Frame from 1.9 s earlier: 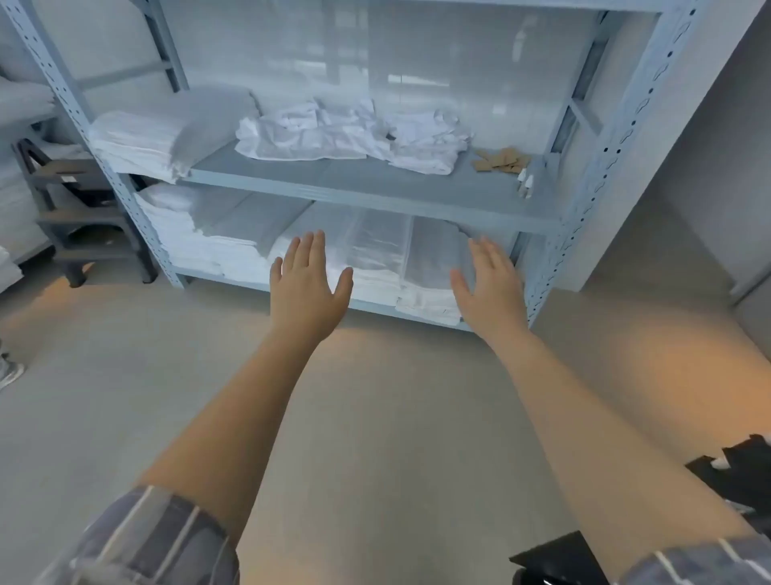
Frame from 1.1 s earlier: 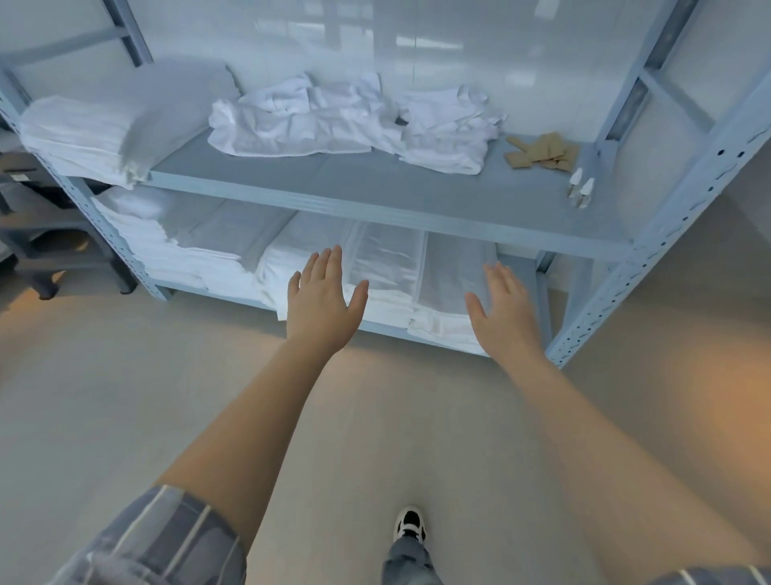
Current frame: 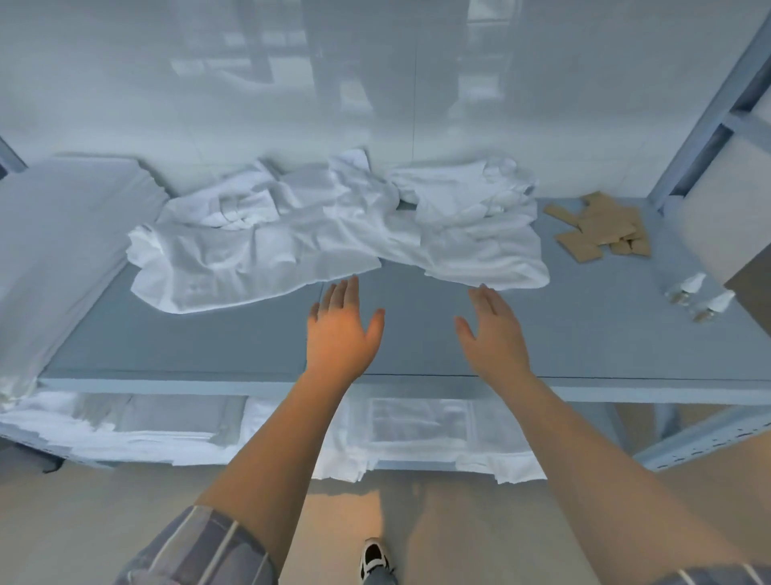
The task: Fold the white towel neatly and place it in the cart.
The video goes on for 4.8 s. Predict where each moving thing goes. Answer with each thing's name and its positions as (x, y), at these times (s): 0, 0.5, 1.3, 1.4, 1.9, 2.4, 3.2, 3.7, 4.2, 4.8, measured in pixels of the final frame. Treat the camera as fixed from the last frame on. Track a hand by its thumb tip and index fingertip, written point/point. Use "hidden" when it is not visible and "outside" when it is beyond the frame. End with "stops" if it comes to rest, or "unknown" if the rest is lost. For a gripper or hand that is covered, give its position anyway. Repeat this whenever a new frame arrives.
white towel: (452, 250) (452, 250) (452, 250) (452, 250) (461, 262) (467, 304) (471, 317) (488, 309) (489, 302) (496, 294)
left hand: (376, 307)/(349, 275) (375, 276)/(352, 247) (433, 274)/(428, 251) (440, 271)/(438, 250) (438, 280)/(438, 279) (451, 335)/(451, 333) (457, 321)/(460, 286) (476, 293)/(466, 285) (462, 254)/(449, 250) (432, 248)/(412, 249)
right hand: (461, 316)/(475, 288) (449, 284)/(462, 260) (484, 277)/(495, 257) (488, 273)/(495, 252) (485, 286)/(482, 282) (504, 334)/(497, 334) (480, 316)/(485, 316) (521, 277)/(516, 273) (517, 265)/(522, 250) (527, 244)/(529, 239)

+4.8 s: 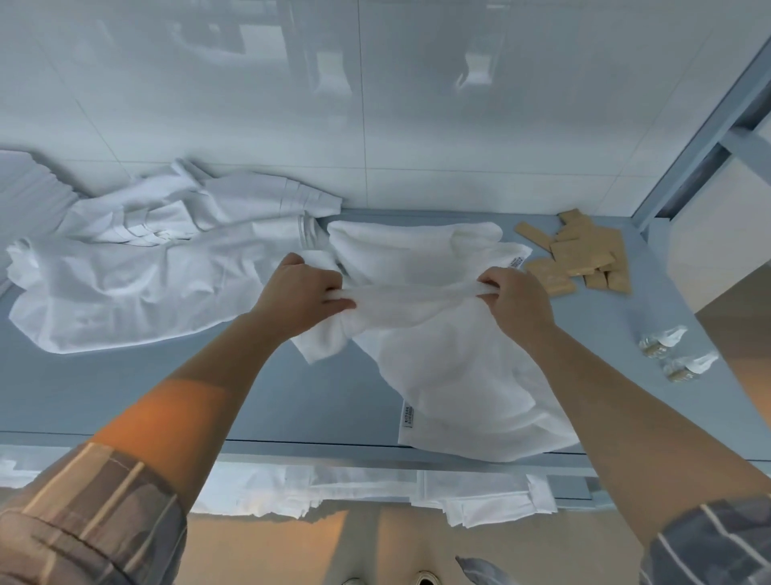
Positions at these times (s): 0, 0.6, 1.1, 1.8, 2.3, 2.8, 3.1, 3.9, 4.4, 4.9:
white towel: (440, 350) (398, 344) (323, 351) (284, 302) (271, 315) (273, 297) (268, 305) (283, 335) (266, 321) (237, 360)
left hand: (354, 301)/(327, 303) (298, 261)/(280, 262) (102, 278)/(90, 281) (212, 218)/(174, 237) (281, 267)/(252, 244) (238, 205)/(217, 243) (216, 235)/(214, 235) (236, 293)/(257, 299) (78, 225)/(131, 226) (38, 219)/(99, 216)
right hand: (477, 294)/(481, 287) (408, 283)/(425, 292) (394, 268)/(411, 277) (357, 240)/(353, 242) (276, 239)/(278, 245) (351, 258)/(362, 270) (329, 253)/(356, 273) (286, 276)/(238, 264) (332, 280)/(329, 244) (317, 312)/(310, 287)

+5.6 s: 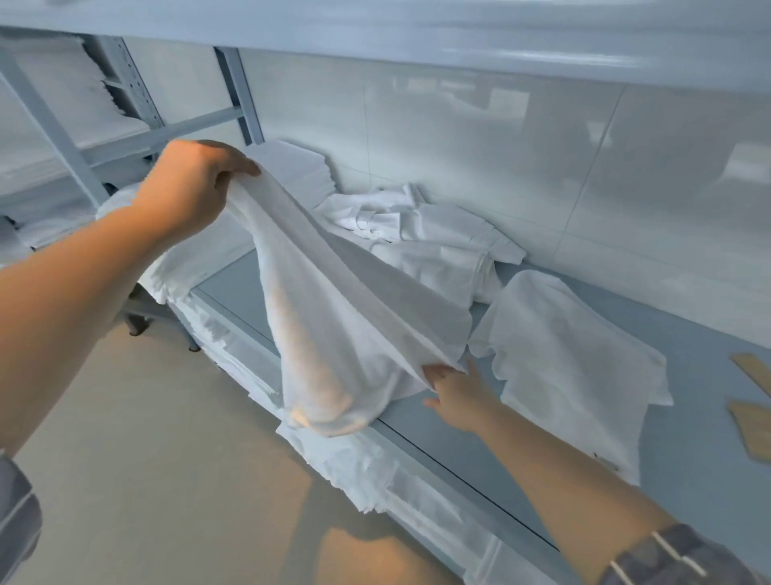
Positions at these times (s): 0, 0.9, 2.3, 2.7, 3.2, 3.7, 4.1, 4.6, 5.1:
white towel: (343, 320) (108, 392) (226, 466) (312, 480) (418, 420) (380, 445) (328, 440) (282, 389) (260, 351)
left hand: (211, 165)/(250, 166) outside (100, 296)/(105, 292) (199, 308)/(211, 303) (335, 288)/(332, 281) (414, 322)/(426, 322) (378, 320)/(376, 313) (288, 278)/(288, 279) (230, 233)/(231, 227)
right hand: (425, 391)/(424, 362) (333, 303)/(346, 300) (509, 469)/(536, 487) (594, 497)/(604, 485) (613, 379)/(624, 396) (427, 320)/(433, 352) (392, 306)/(363, 314) (385, 357)/(392, 313) (371, 313)/(374, 311)

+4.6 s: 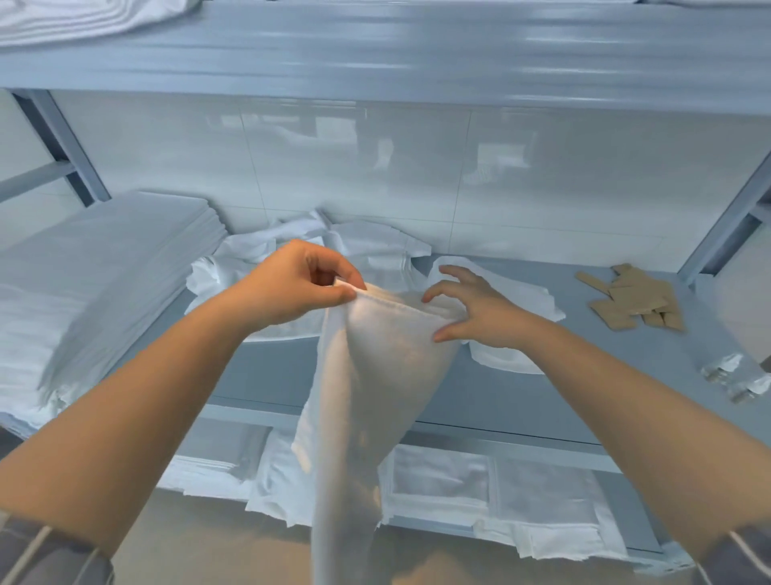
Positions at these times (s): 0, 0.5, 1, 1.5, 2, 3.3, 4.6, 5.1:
white towel: (367, 398) (340, 370) (374, 400) (412, 381) (434, 351) (491, 359) (475, 361) (472, 345)
left hand: (356, 293)/(364, 292) (259, 275)/(269, 267) (296, 309)/(306, 307) (355, 289)/(365, 278) (385, 269)/(398, 260) (492, 324)/(480, 298) (465, 355)/(455, 332) (461, 419)/(459, 382)
right hand: (431, 339)/(420, 303) (429, 300)/(435, 296) (456, 333)/(461, 327) (482, 303)/(486, 302) (481, 262)/(480, 257) (513, 306)/(521, 286) (473, 358)/(477, 338) (485, 400)/(484, 376)

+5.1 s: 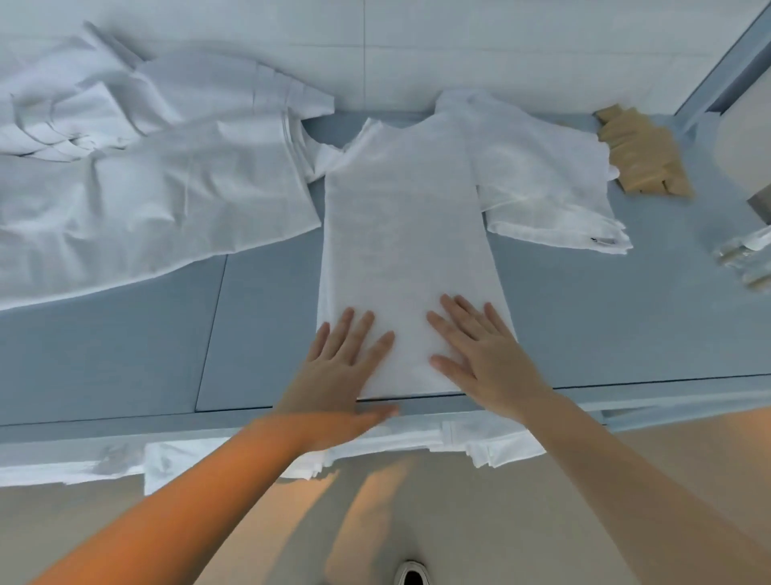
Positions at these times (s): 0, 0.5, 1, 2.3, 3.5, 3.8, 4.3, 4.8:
white towel: (407, 265) (413, 257) (425, 267) (426, 287) (418, 314) (417, 313) (419, 315) (412, 303)
left hand: (397, 397)/(390, 329) (336, 381)/(372, 337) (328, 395)/(380, 340) (347, 291)/(365, 272) (391, 283)/(363, 248) (393, 284)/(351, 239) (394, 284)/(349, 241) (394, 249)/(351, 212)
right hand: (432, 356)/(430, 312) (503, 370)/(480, 320) (537, 378)/(475, 349) (420, 322)/(424, 274) (359, 193)/(352, 170) (341, 224)/(321, 209) (392, 239)/(386, 208) (404, 253)/(400, 224)

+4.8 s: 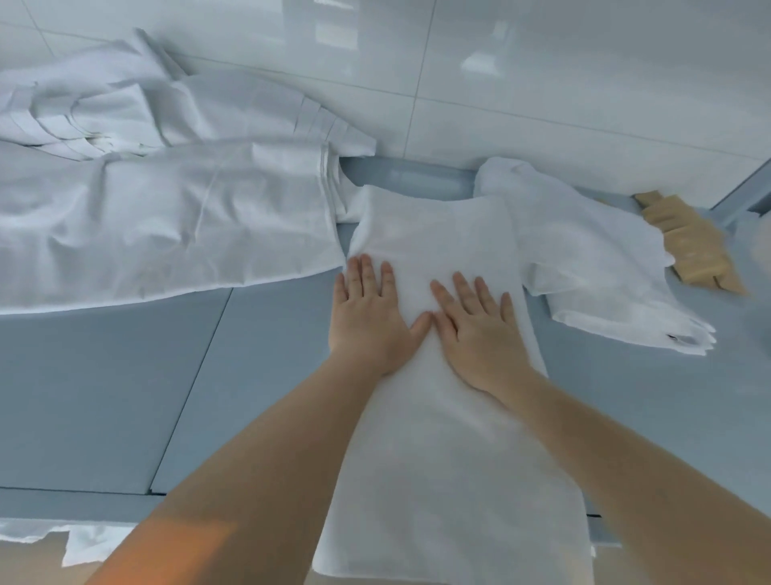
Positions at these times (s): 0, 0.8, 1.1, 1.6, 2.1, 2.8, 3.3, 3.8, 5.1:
white towel: (440, 374) (442, 343) (453, 344) (463, 391) (448, 403) (436, 423) (439, 434) (445, 390) (457, 361)
left hand: (427, 308)/(382, 259) (406, 354)/(398, 308) (447, 408)/(435, 351) (481, 500)/(455, 426) (426, 321)/(401, 274) (395, 305)/(377, 298) (424, 301)/(405, 258) (425, 266)/(410, 234) (450, 396)/(432, 329)
right hand: (437, 313)/(435, 280) (479, 350)/(484, 314) (475, 392)/(478, 347) (465, 373)/(473, 338) (473, 345)/(475, 346) (453, 319)/(470, 284) (462, 292)/(482, 263) (457, 265)/(470, 239) (473, 382)/(474, 334)

